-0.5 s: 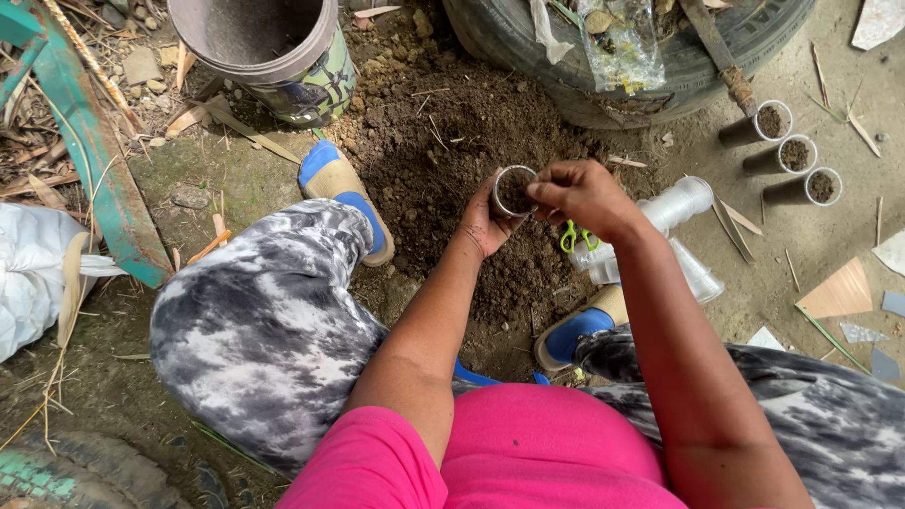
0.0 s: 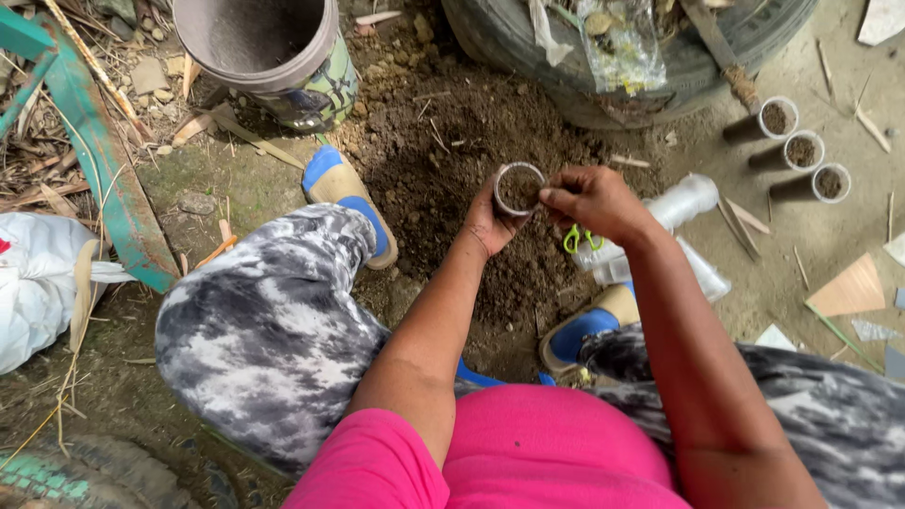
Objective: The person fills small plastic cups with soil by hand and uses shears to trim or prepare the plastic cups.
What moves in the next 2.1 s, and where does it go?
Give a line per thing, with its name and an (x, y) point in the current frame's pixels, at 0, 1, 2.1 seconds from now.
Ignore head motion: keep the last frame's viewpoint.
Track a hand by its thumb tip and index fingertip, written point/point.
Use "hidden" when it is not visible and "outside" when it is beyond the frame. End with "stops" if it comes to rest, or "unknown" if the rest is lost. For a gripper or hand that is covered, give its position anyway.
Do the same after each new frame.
small plastic cup of soil: (519, 189) (545, 190) (551, 185)
left hand: (491, 171)/(515, 177) (499, 181)/(518, 196) (533, 157)/(551, 168)
right hand: (543, 195)/(542, 196) (520, 221)/(532, 142) (543, 238)/(563, 131)

